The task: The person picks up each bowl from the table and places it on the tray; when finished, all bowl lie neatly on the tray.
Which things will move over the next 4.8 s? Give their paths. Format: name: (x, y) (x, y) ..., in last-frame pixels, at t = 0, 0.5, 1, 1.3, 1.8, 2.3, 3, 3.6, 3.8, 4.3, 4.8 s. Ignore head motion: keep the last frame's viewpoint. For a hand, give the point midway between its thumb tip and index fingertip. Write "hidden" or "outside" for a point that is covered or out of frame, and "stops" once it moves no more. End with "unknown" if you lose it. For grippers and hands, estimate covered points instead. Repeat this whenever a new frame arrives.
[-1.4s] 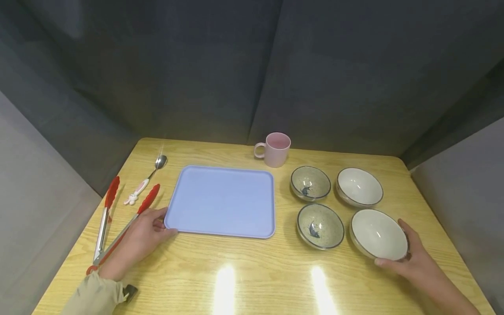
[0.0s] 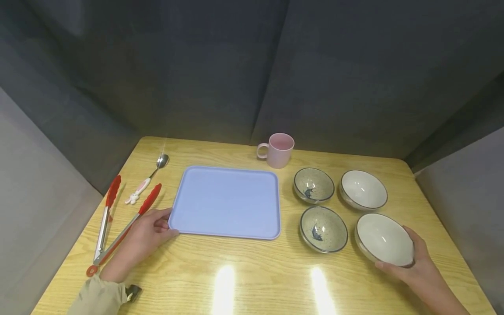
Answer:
white bowl with dark rim: (384, 241) (386, 233) (375, 219) (361, 211) (331, 200) (312, 191) (280, 178) (251, 168) (243, 165) (222, 165) (206, 170)
right hand: (396, 239) (398, 233) (387, 221) (374, 212) (343, 201) (325, 192) (294, 178) (263, 168) (257, 165) (237, 165) (221, 168)

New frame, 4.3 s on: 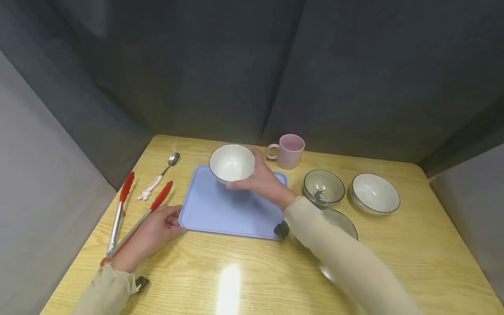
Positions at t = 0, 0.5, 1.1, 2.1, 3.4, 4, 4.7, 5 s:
white bowl with dark rim: (232, 164) (216, 169) (210, 168) (211, 169) stops
right hand: (246, 165) (231, 168) (224, 167) (225, 169) (233, 168) (247, 168) (273, 189) (293, 194)

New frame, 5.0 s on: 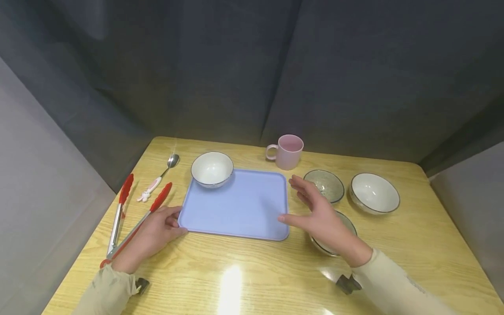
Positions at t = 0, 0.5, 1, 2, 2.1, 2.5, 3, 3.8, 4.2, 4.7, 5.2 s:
right hand: (292, 195) (335, 192) (374, 188) (394, 187) (394, 188) (390, 191) (388, 194) stops

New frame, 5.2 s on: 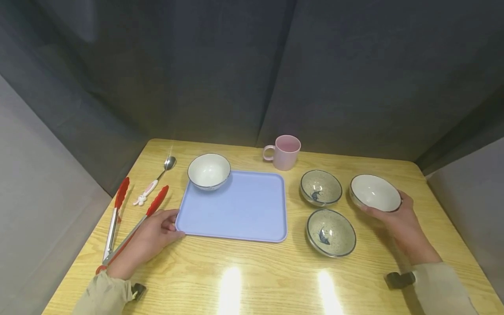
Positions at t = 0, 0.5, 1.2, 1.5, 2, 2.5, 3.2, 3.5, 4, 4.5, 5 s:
white bowl with dark rim: (375, 194) (376, 191) (367, 184) (360, 181) (342, 177) (316, 169) (285, 169) (276, 170) (263, 170) (257, 173) (253, 175)
right hand: (384, 196) (384, 193) (375, 186) (369, 184) (352, 178) (327, 172) (297, 171) (288, 172) (274, 171) (270, 173) (266, 175)

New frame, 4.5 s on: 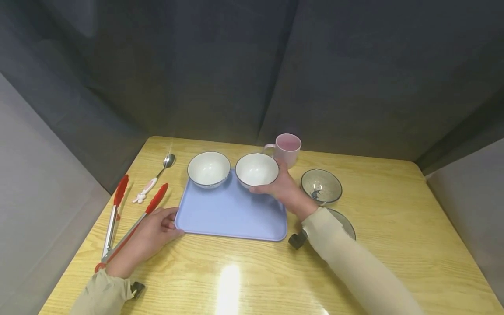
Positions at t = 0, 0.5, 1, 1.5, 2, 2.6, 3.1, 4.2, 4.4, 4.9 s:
right hand: (270, 172) (266, 174) (266, 174) (268, 176) (270, 177) (278, 180) (285, 191) (338, 202) (348, 208) (351, 220)

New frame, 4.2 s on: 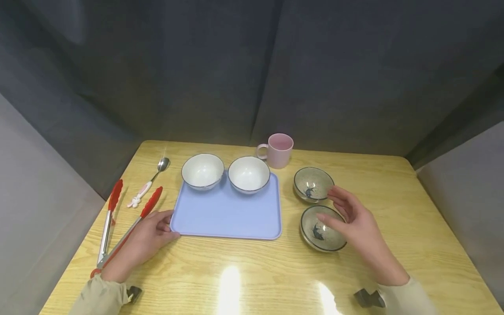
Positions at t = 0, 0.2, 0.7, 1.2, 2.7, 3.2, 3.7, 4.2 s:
right hand: (330, 199) (340, 204) (343, 216) (337, 220) (333, 226) (333, 227) (330, 228) (323, 225)

